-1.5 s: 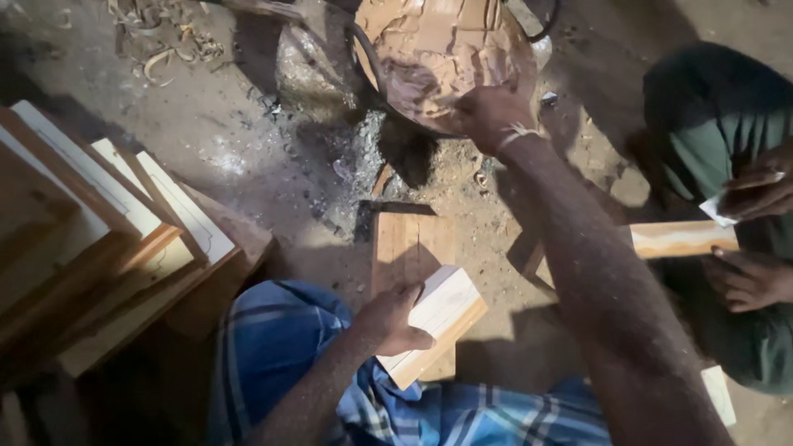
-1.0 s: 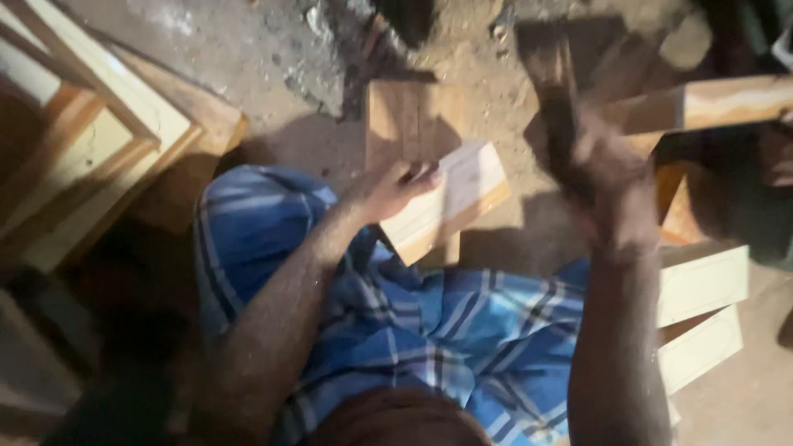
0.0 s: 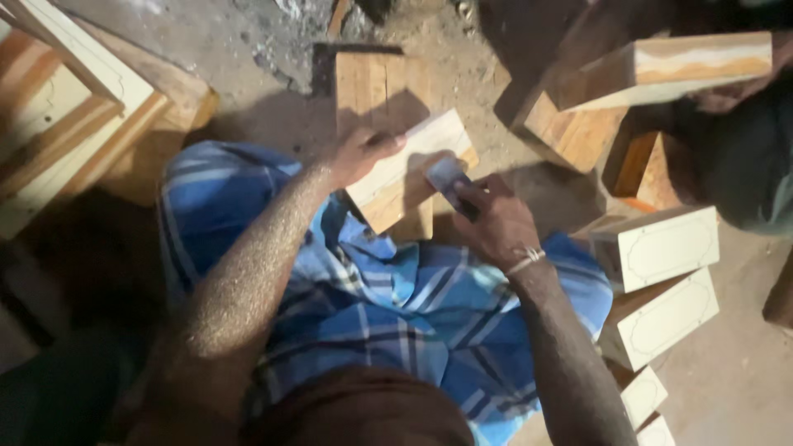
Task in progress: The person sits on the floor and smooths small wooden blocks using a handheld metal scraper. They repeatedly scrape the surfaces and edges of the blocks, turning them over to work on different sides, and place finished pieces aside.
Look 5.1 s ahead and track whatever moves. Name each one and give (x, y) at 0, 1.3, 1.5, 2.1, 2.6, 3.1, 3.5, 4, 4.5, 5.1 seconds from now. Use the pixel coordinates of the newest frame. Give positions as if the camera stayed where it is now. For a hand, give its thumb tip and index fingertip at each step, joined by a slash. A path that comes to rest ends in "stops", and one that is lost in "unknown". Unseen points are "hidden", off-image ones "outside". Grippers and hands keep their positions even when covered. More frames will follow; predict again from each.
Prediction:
metal scraper with dark handle: (454, 186) (456, 192) (458, 167) (414, 81) (438, 244) (451, 175) (417, 86) (458, 244) (423, 224) outside
small wooden box block with cream face: (411, 171) (394, 149) (390, 157) (390, 163) (383, 140) (400, 157) (404, 161) (401, 159) (402, 152) (435, 172)
left hand: (401, 143)/(397, 144) (411, 152)/(382, 107) (404, 157)/(375, 114) (380, 159)/(367, 131) (411, 152)/(374, 97) (370, 181)/(392, 142) (357, 193)/(381, 138) (357, 194)/(381, 136) (353, 192)/(379, 134) (461, 148)/(386, 107)
right hand: (460, 213)/(460, 189) (467, 208)/(448, 198) (469, 185)/(455, 166) (429, 128)/(415, 103) (455, 283)/(450, 262) (447, 206)/(454, 171) (440, 119)/(425, 91) (464, 285)/(456, 261) (470, 273)/(442, 243) outside

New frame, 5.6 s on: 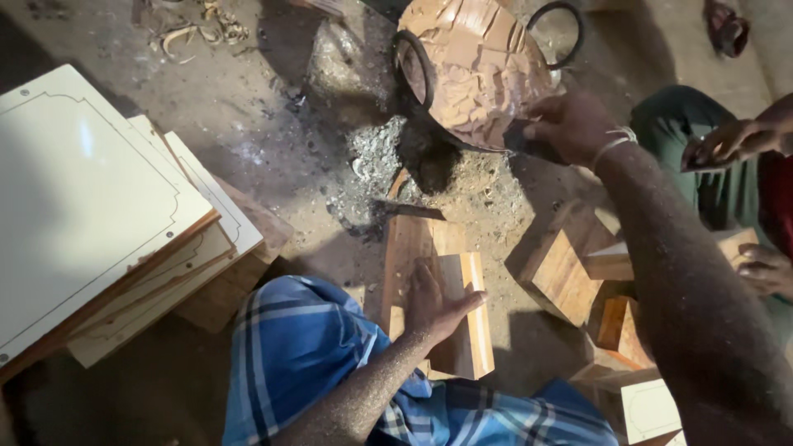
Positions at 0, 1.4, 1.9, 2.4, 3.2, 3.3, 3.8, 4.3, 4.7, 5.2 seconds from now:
metal scraper with dark handle: (520, 136) (473, 294) (491, 326) (516, 377) (538, 362) (517, 341) (522, 306) (528, 388) (451, 291) (468, 320)
small wooden box block with cream face: (458, 315) (443, 305) (440, 308) (436, 315) (449, 311) (454, 313) (455, 316) (438, 310) (424, 305) (427, 304)
left hand: (483, 297)/(416, 261) (443, 337)/(424, 262) (445, 345)/(431, 266) (453, 358)/(415, 304) (438, 340)/(446, 284) (436, 344)/(442, 282) (436, 354)/(446, 282) (437, 335)/(421, 282) (420, 305)/(414, 301) (420, 307)/(409, 296)
right hand: (534, 129)/(530, 113) (491, 330)/(489, 304) (515, 371)/(497, 335) (518, 406)/(520, 380) (541, 392)/(542, 356) (522, 381)/(528, 354) (539, 359)/(522, 330) (524, 418)/(533, 389) (456, 315)/(465, 294) (476, 365)/(468, 335)

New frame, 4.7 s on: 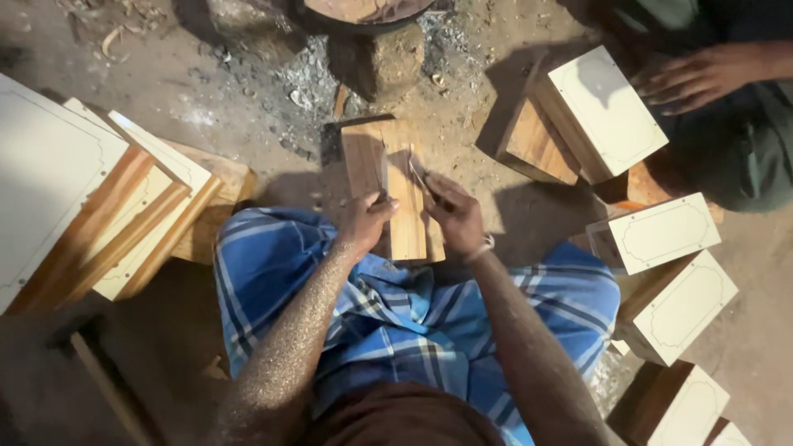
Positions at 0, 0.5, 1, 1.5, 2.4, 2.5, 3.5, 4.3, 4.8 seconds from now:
metal scraper with dark handle: (423, 182) (434, 199) (508, 263) (428, 146) (465, 264) (471, 235) (443, 47) (434, 161) (496, 252)
small wooden box block with cream face: (404, 204) (406, 202) (427, 207) (405, 197) (400, 199) (412, 195) (428, 202) (413, 189) (400, 219)
left hand: (397, 204)/(395, 205) (396, 205)/(390, 201) (408, 211)/(429, 174) (374, 229)/(385, 184) (394, 183)/(370, 167) (411, 177)/(400, 169) (431, 240)/(392, 170) (418, 228)/(371, 158) (408, 250)/(388, 194)
right hand: (435, 204)/(438, 181) (453, 239)/(438, 213) (496, 293)/(502, 259) (438, 181)/(429, 158) (477, 295)/(471, 278) (480, 260)/(478, 240) (466, 45)/(454, 50) (471, 199)/(448, 179) (503, 276)/(503, 252)

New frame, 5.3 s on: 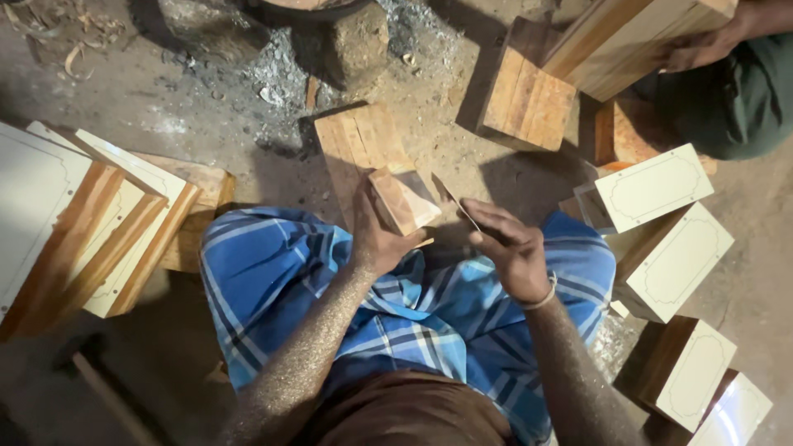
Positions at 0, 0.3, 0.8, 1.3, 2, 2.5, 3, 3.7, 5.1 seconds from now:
metal scraper with dark handle: (461, 209) (459, 154) (470, 222) (513, 242) (647, 341) (726, 399) outside (730, 305) (432, 144)
small wooden box block with cream face: (403, 202) (417, 194) (417, 198) (399, 266) outside (722, 394) (742, 399) (730, 394) (730, 394)
small wooden box block with cream face: (674, 260) (674, 260) (674, 260) (674, 260) (674, 260) (684, 253) (543, 342) (385, 191) (387, 191)
left hand: (423, 222)/(377, 169) (429, 230)/(381, 168) (441, 228)/(389, 171) (376, 234)/(411, 209) (664, 378)/(653, 352) (649, 308)/(650, 247) (486, 334)/(508, 304) (358, 198)/(363, 189) (364, 189)/(367, 181)
right hand: (473, 237)/(469, 210) (473, 197)/(459, 175) (513, 264)/(476, 235) (494, 270)/(490, 261) outside/(676, 427) (695, 410)/(755, 404) (775, 428)/(773, 426) (758, 334)/(724, 295) (435, 169)/(432, 152)

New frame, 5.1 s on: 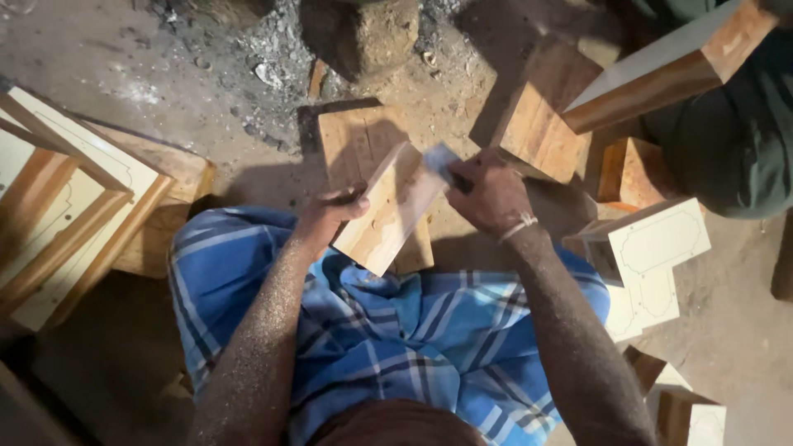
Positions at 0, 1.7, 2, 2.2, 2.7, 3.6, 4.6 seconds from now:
metal scraper with dark handle: (447, 167) hidden (431, 252) (423, 184) (392, 135) (479, 263) (401, 157)
small wooden box block with cream face: (390, 208) hidden hidden (372, 193) (378, 197) (391, 171) (387, 209)
right hand: (447, 196)/(445, 175) (445, 242)/(442, 219) (430, 267)/(419, 237) (422, 215)/(422, 188) (413, 166)/(400, 146) (472, 289)/(476, 263) (427, 189)/(407, 172)

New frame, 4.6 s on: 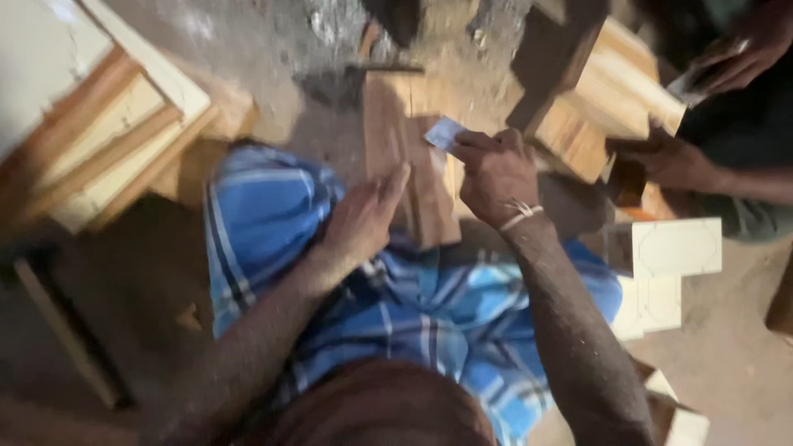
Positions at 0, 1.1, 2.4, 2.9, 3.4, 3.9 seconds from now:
metal scraper with dark handle: (450, 138) (474, 254) (481, 256) outside outside (484, 171)
small wooden box block with cream face: (428, 186) (425, 175) (429, 178) (450, 196) (461, 185) (447, 165)
left hand: (379, 213)/(404, 164) (377, 211)/(400, 159) (394, 192)/(397, 145) (468, 168)/(397, 127) (453, 229)/(425, 142) (436, 208)/(412, 119)
right hand: (470, 173)/(453, 153) (490, 288)/(479, 268) (474, 276)/(475, 257) outside outside (497, 201)/(498, 170)

